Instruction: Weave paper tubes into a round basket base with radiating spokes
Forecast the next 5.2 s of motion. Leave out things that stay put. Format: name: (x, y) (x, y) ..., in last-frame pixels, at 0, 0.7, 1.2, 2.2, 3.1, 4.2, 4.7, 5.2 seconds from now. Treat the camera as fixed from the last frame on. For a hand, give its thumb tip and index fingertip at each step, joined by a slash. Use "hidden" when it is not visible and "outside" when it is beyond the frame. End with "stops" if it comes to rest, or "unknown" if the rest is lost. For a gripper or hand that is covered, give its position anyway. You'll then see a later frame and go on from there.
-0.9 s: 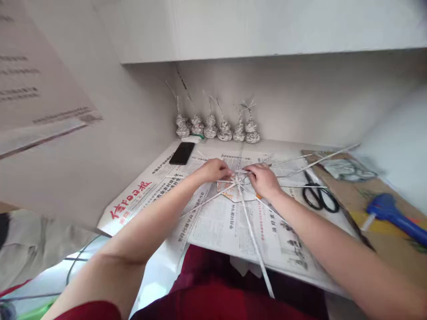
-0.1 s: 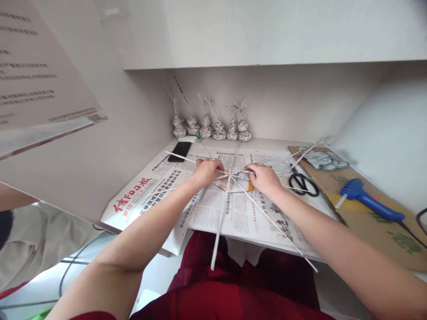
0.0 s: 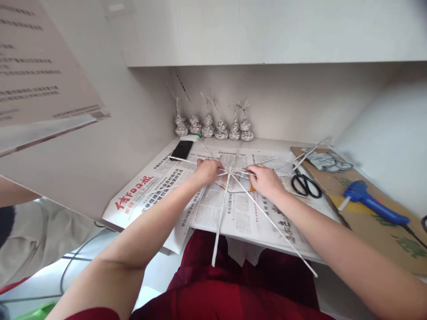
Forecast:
woven paper tube base with radiating spokes: (230, 173) (232, 175) (236, 169) (239, 175) (235, 166) (234, 173) stops
left hand: (219, 170)/(223, 172) (222, 172)/(226, 168) (221, 167)/(218, 176) (240, 172)/(237, 172) (238, 167)/(235, 161) (235, 168)/(232, 172) (229, 168)/(222, 174) (235, 171)/(230, 171)
right hand: (251, 174)/(244, 172) (242, 173)/(237, 172) (245, 168)/(241, 167) (259, 131)/(255, 132) (238, 163)/(236, 158) (244, 168)/(238, 171) (243, 171)/(235, 171) (242, 172)/(236, 172)

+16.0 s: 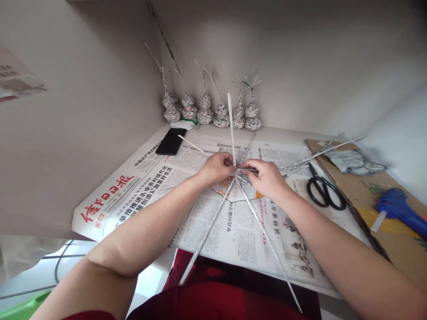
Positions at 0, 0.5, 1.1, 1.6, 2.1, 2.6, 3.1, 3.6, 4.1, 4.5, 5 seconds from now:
right hand: (244, 170)/(239, 170) (242, 170)/(239, 170) (243, 169)/(239, 168) (241, 170)/(237, 169) (243, 170)/(237, 170) (245, 171)/(240, 170) (244, 168)/(243, 173) (243, 173)/(242, 171) (251, 168)/(251, 169) (251, 166)/(246, 162) (249, 162)/(246, 160)

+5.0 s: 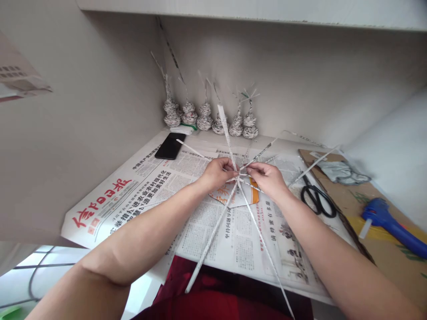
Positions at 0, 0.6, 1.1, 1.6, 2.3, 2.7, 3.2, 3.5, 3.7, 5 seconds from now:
right hand: (247, 169)/(244, 168) (245, 169)/(248, 173) (245, 173)/(244, 172) (251, 172)/(247, 171) (252, 167)/(251, 166) (248, 169)/(247, 165) (260, 163)/(259, 166) (279, 152)/(275, 150) (266, 158)/(264, 156) (239, 178)/(241, 179)

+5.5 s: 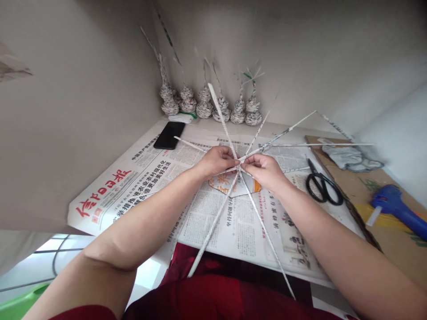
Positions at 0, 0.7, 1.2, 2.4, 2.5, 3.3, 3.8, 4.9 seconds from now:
right hand: (241, 164)/(243, 166) (242, 165)/(243, 166) (242, 165)/(243, 166) (242, 165)/(243, 165) (241, 164)/(244, 163) (244, 165)/(235, 162) (244, 166)/(233, 166) (243, 163)/(243, 165)

